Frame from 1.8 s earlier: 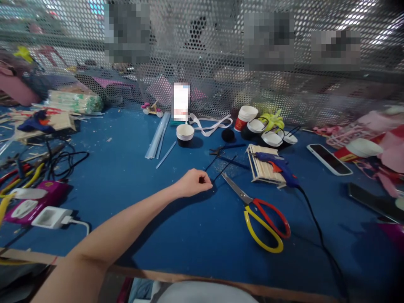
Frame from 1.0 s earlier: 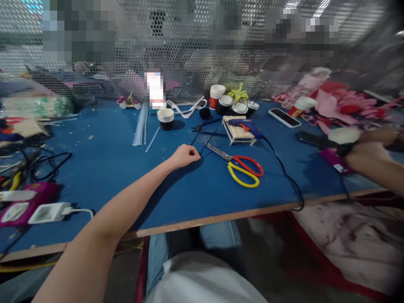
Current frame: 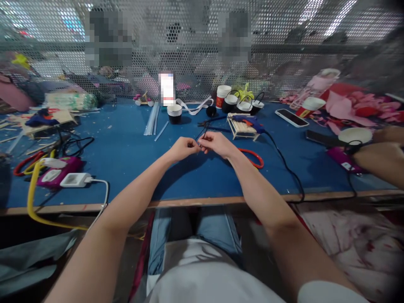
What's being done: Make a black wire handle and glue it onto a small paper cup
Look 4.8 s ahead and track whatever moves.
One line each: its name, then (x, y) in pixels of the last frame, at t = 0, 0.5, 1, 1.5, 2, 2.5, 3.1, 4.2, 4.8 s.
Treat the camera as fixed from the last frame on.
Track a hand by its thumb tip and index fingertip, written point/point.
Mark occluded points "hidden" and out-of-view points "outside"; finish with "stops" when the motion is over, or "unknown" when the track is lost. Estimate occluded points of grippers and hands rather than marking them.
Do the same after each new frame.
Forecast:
thin black wire: (205, 133) (202, 133) (204, 135) (203, 133) (203, 134) (204, 134) (204, 136) (205, 134) (200, 126)
left hand: (201, 148)/(197, 152) (198, 149)/(193, 152) (195, 149)/(195, 150) (197, 148)/(194, 150) (199, 149)/(196, 150) (200, 148)/(197, 150) (198, 147)/(196, 149) (199, 148)/(198, 149) (196, 142)/(194, 143)

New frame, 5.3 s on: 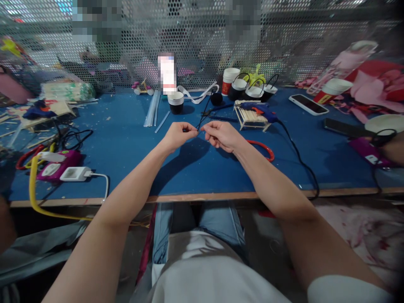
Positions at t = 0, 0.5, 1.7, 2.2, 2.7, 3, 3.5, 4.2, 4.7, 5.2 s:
thin black wire: (204, 114) (207, 124) stops
left hand: (199, 133)/(196, 134) (202, 139)/(199, 139) (203, 139)/(200, 140) (203, 141)/(201, 142) (200, 138)/(199, 140) (198, 138)/(199, 139) (203, 140)/(198, 142) stops

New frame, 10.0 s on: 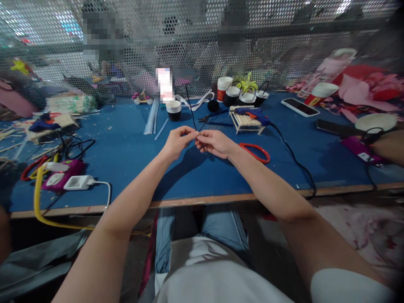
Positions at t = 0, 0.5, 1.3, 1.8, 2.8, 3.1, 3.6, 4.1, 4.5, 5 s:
thin black wire: (191, 110) (184, 116) (182, 118) (181, 118) (178, 116) stops
blue hot glue gun: (254, 115) (254, 115) (254, 115) (254, 115) (253, 110) (253, 100) (220, 125) (215, 130) stops
left hand: (199, 133)/(195, 135) (196, 129)/(192, 135) (195, 133)/(191, 135) (194, 131)/(191, 133) (190, 127)/(188, 130) (189, 126)/(187, 129) stops
right hand: (196, 137)/(198, 140) (195, 137)/(198, 139) (195, 139)/(197, 140) (196, 139)/(197, 140) (253, 118)/(263, 109) (244, 116)/(249, 114) (215, 137)/(216, 137) (211, 141)/(216, 144) stops

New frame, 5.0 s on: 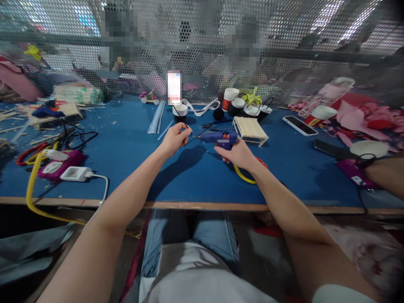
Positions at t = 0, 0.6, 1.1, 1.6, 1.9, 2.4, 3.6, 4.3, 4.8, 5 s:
thin black wire: (182, 120) (182, 119) (182, 119) (182, 119) (182, 119) (182, 119) (182, 119) (183, 118) (185, 119) (190, 122)
blue hot glue gun: (220, 138) (220, 139) (220, 139) (220, 139) (220, 138) (220, 139) (224, 135) (260, 116) (249, 122) (252, 127)
right hand: (215, 148)/(221, 153) (215, 148)/(219, 153) (214, 149)/(220, 153) (215, 149)/(220, 152) (216, 148)/(220, 151) (215, 149)/(219, 153) (218, 147)/(221, 150) (253, 124)/(257, 131) (248, 125)/(258, 125) (225, 125)/(226, 129)

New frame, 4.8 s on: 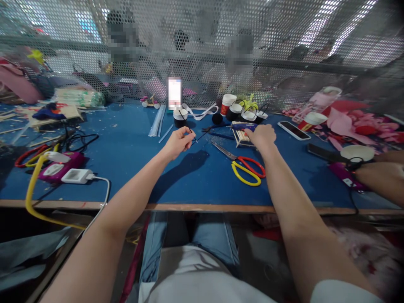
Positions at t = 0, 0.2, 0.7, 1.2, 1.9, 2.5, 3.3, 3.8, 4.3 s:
thin black wire: (186, 123) (192, 126) (209, 136) (219, 139) (222, 136) (228, 136) (227, 137) (221, 137) (221, 139)
left hand: (196, 134)/(193, 137) (201, 139)/(196, 141) (210, 157)/(211, 159) (205, 144)/(205, 143) (210, 143)/(208, 142) (204, 145)/(201, 148) (205, 145)/(203, 147) (211, 147)/(207, 150) (210, 146)/(205, 149)
right hand: (246, 129)/(255, 129) (225, 129)/(225, 133) (205, 150)/(206, 149) (208, 144)/(214, 144) (216, 134)/(219, 137) (212, 140)/(217, 141) (214, 137)/(220, 139) (216, 135)/(216, 137) (213, 141)/(215, 141)

